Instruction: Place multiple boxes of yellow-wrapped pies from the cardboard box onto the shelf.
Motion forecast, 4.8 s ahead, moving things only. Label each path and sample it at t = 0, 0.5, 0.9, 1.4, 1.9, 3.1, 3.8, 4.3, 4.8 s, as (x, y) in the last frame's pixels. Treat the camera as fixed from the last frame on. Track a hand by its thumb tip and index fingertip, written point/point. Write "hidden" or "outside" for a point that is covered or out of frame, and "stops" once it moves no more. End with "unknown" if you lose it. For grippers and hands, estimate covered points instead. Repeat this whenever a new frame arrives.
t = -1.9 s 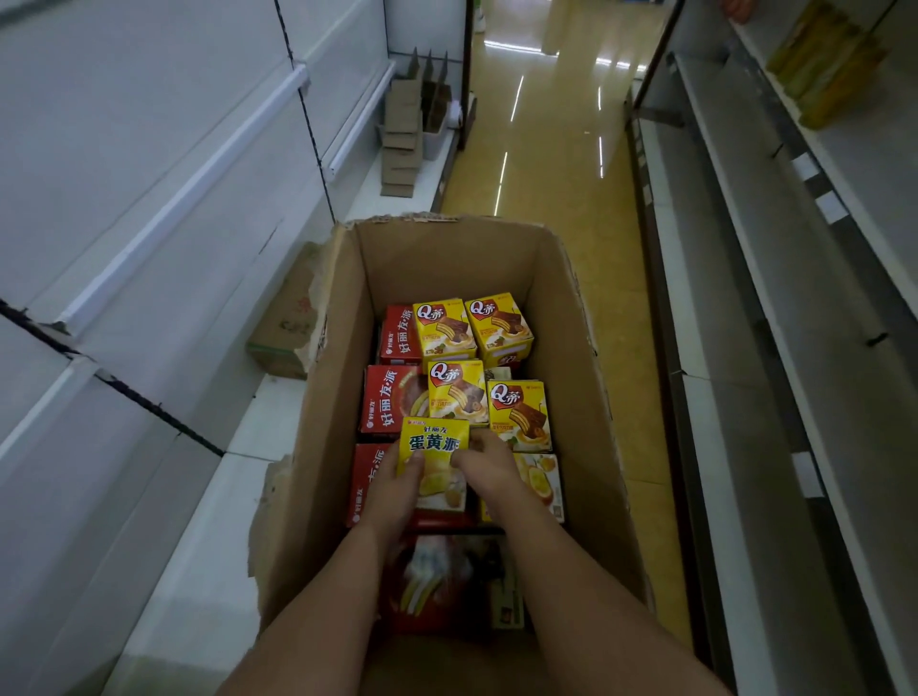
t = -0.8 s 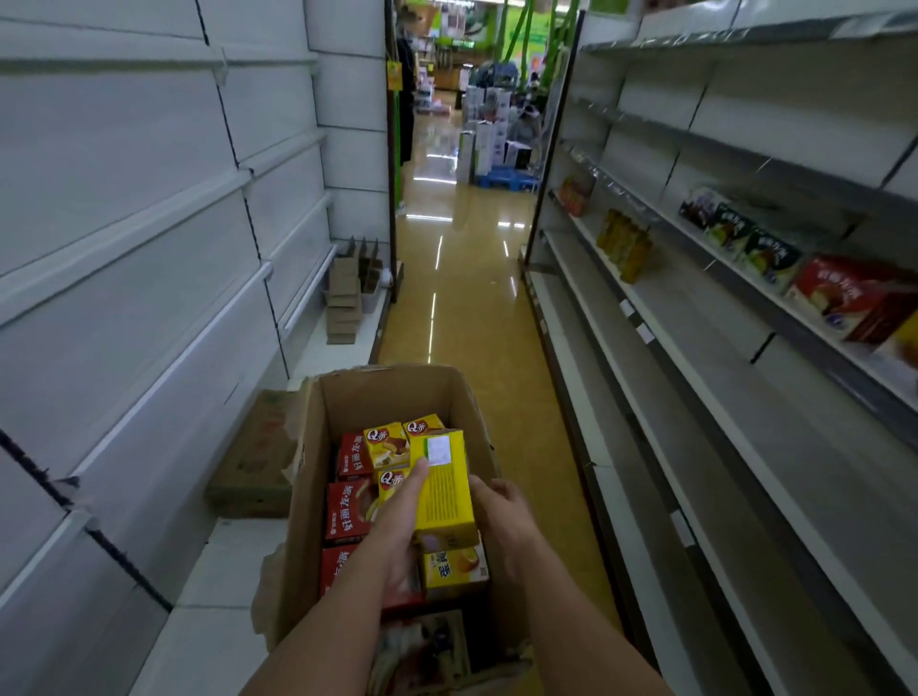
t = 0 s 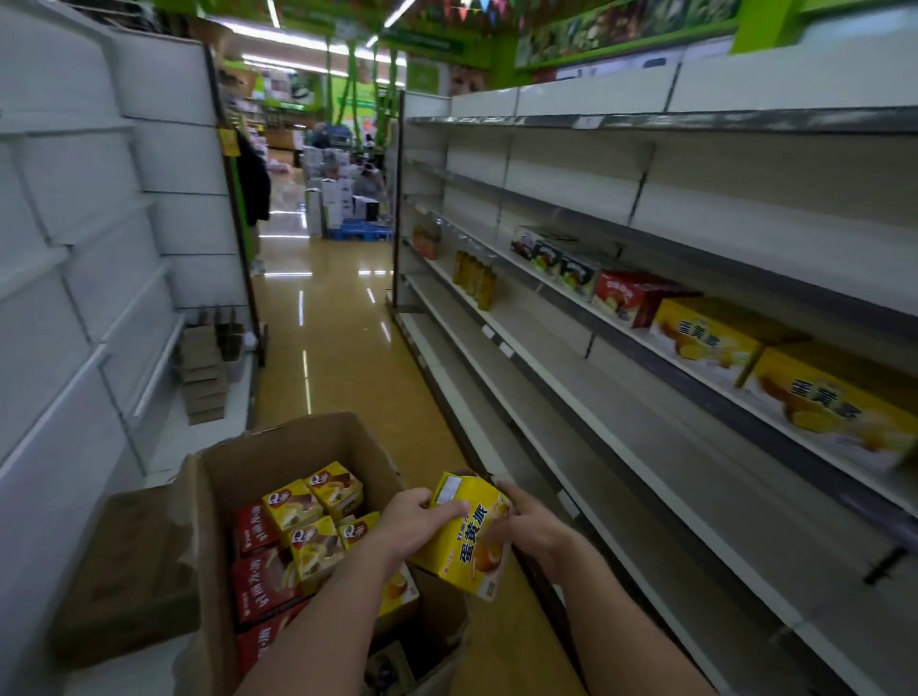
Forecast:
yellow egg-yolk pie box: (465, 534) (629, 555) (891, 607) outside outside outside stops
left hand: (472, 504)/(450, 518) (633, 517)/(558, 480) (874, 592)/(854, 578) outside outside outside outside outside (738, 569)/(733, 600)
right hand: (480, 543)/(494, 486) (635, 578)/(652, 548) (895, 633)/outside outside outside outside outside outside (867, 608)/(837, 628)

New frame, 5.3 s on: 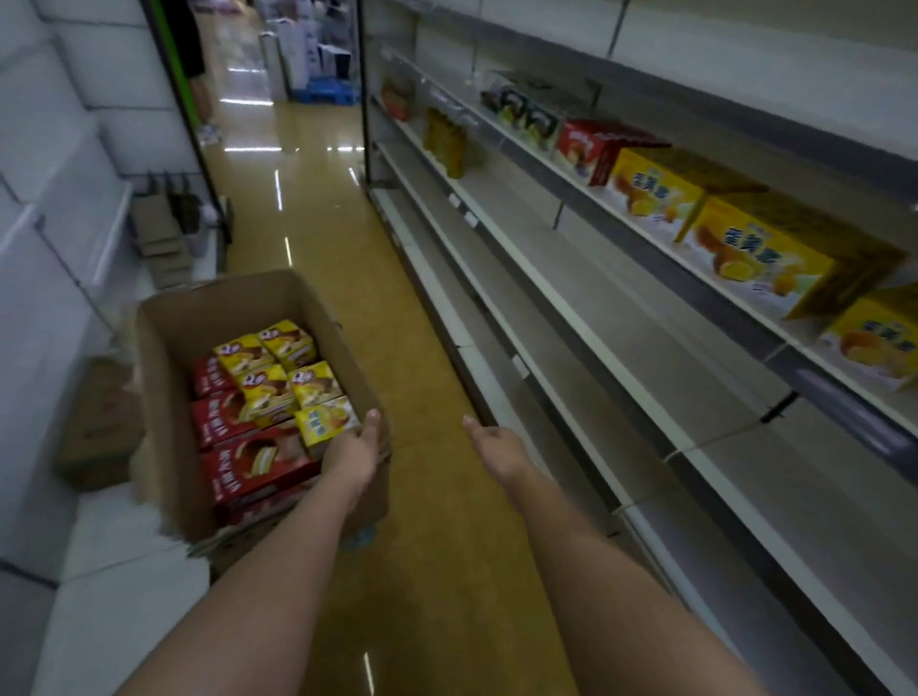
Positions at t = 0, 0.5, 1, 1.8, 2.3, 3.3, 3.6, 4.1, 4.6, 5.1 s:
yellow egg-yolk pie box: (327, 422) (327, 422) (327, 422) (326, 418) (302, 421) (266, 325) (289, 311) (389, 318) (558, 361) (740, 405)
left hand: (372, 405)/(380, 435) (260, 431)/(275, 448) (263, 414)/(271, 433) (298, 420)/(300, 428) (286, 417)/(279, 423) (247, 319)/(265, 334) (273, 288)/(299, 313) (371, 306)/(340, 325) (539, 357)/(542, 338) (720, 400)/(711, 370)
right hand: (460, 412)/(466, 439) (350, 410)/(363, 428) (327, 387)/(344, 404) (314, 408)/(346, 408) (303, 415)/(333, 425) (264, 317)/(284, 324) (308, 307)/(299, 320) (401, 312)/(420, 318) (563, 389)/(583, 367) (740, 423)/(756, 422)

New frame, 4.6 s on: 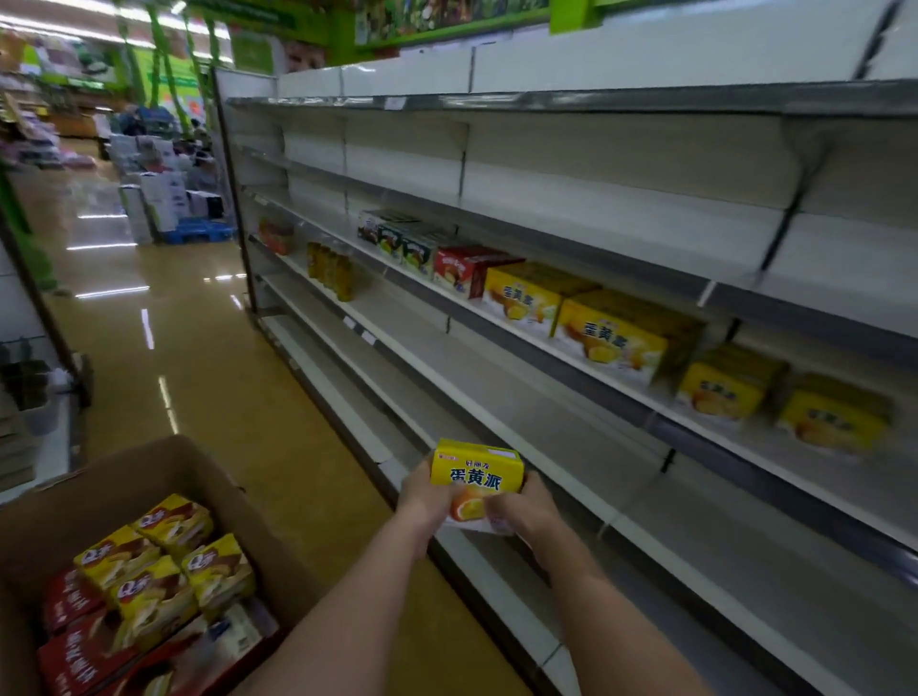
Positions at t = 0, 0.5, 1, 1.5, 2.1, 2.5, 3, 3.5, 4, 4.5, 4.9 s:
yellow egg-yolk pie box: (478, 485) (635, 488) (769, 493) (829, 461) (815, 446) (823, 438) (819, 442) (809, 436) (809, 436) (809, 436) hidden
left hand: (460, 486)/(459, 466) (619, 488)/(605, 461) (758, 500)/(756, 481) (827, 472)/(816, 442) (819, 459)/(794, 423) (826, 447)/(809, 424) (800, 445)/(800, 434) (747, 408)/(735, 411) (584, 462)/(573, 465) (389, 534)/(387, 551) (207, 598)/(223, 619)
right hand: (489, 513)/(501, 485) (641, 504)/(652, 497) (791, 518)/(818, 520) (867, 481)/(875, 482) (830, 458)/(844, 459) (828, 450)/(839, 450) (837, 460)/(840, 468) (824, 453)/(814, 450) (669, 492)/(670, 500) (488, 532)/(497, 525) (328, 567)/(350, 559)

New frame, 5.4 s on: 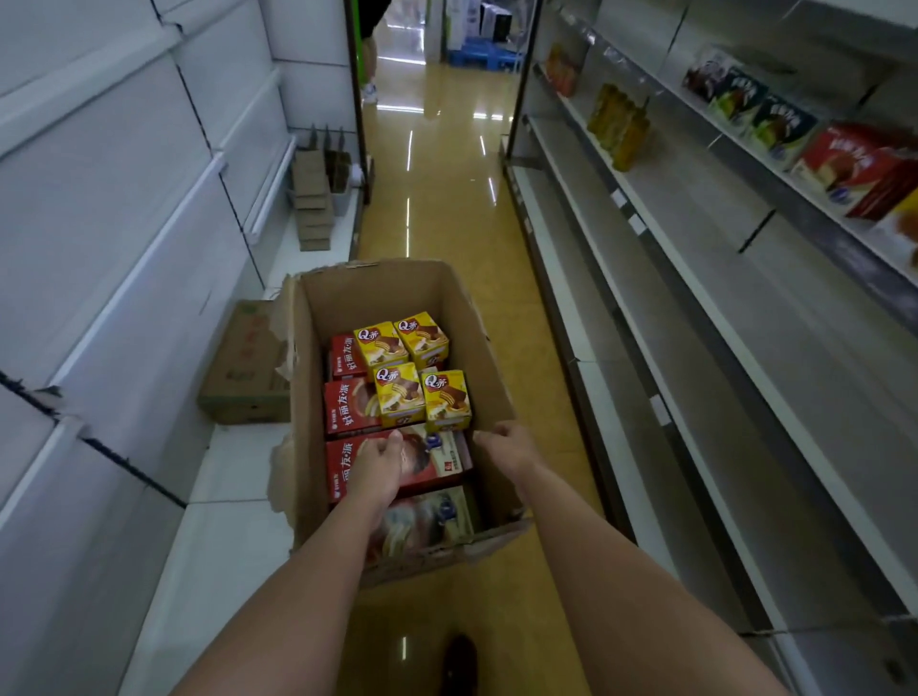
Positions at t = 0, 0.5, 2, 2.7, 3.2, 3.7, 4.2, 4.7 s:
yellow Q chocolate cake box: (446, 397) (446, 397) (430, 378) (456, 341) (555, 346) (756, 501) outside outside
left hand: (393, 428)/(397, 443) (417, 398)/(414, 410) (419, 381)/(411, 393) (472, 318)/(455, 327) (547, 321)/(562, 347) (774, 488)/(748, 445) outside outside
right hand: (476, 429)/(491, 430) (468, 388)/(481, 397) (448, 371)/(452, 385) (483, 327)/(470, 321) (563, 331)/(550, 348) (807, 487)/(811, 477) outside outside

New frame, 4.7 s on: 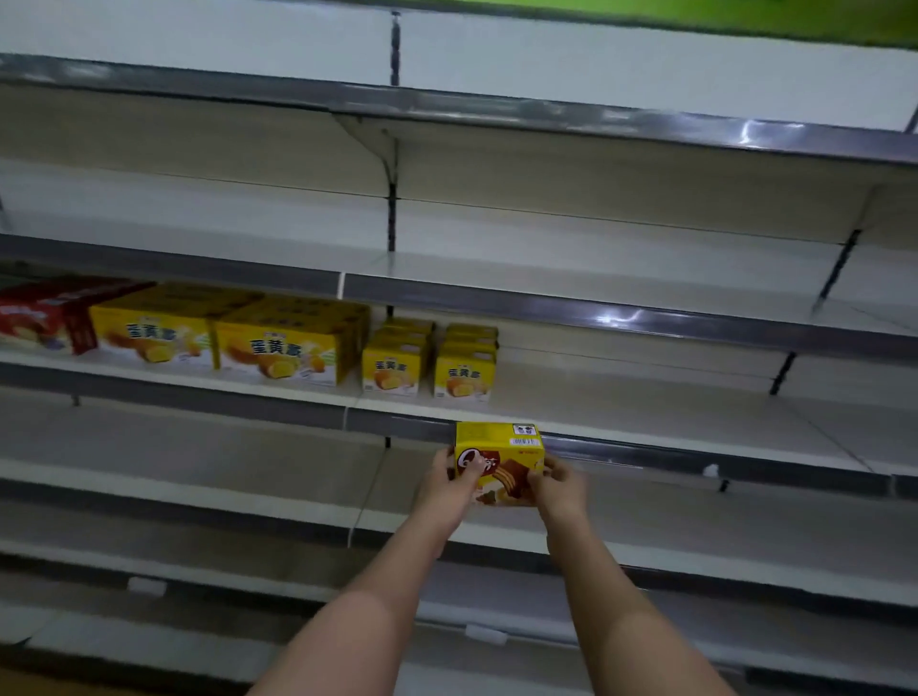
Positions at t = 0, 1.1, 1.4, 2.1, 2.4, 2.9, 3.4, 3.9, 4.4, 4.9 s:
yellow Q chocolate cake box: (499, 462) (558, 382) (549, 368) (538, 352) (538, 356) (545, 356) (545, 356) (545, 356) hidden hidden
left hand: (479, 451)/(465, 446) (547, 380)/(533, 375) (543, 358)/(522, 356) (538, 345)/(515, 342) (533, 348)/(514, 350) (534, 367)/(525, 374) (477, 426)/(468, 433) (268, 634)/(261, 653) outside unknown
right hand: (529, 476)/(523, 462) (566, 388)/(568, 393) (556, 371)/(570, 377) (545, 366)/(542, 360) (545, 364)/(546, 364) (560, 382)/(560, 387) (528, 419)/(523, 423) (382, 568)/(377, 554) outside outside

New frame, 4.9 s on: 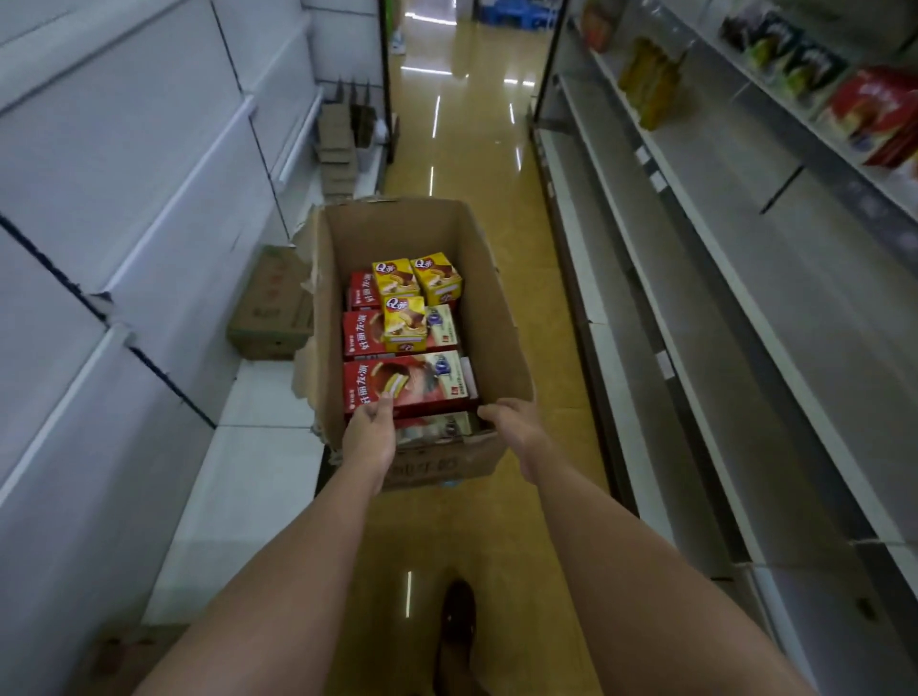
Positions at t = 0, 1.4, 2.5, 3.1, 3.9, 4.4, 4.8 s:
yellow Q chocolate cake box: (404, 321) (405, 316) (425, 288) (474, 247) (573, 317) (820, 416) outside
left hand: (382, 389)/(390, 405) (384, 312)/(381, 326) (429, 296)/(410, 289) (493, 217)/(462, 247) (582, 295)/(568, 301) (796, 418)/(746, 383) outside
right hand: (484, 409)/(490, 409) (414, 315)/(419, 321) (438, 292)/(451, 281) (501, 252)/(489, 247) (606, 282)/(570, 301) (866, 450)/(828, 430) outside

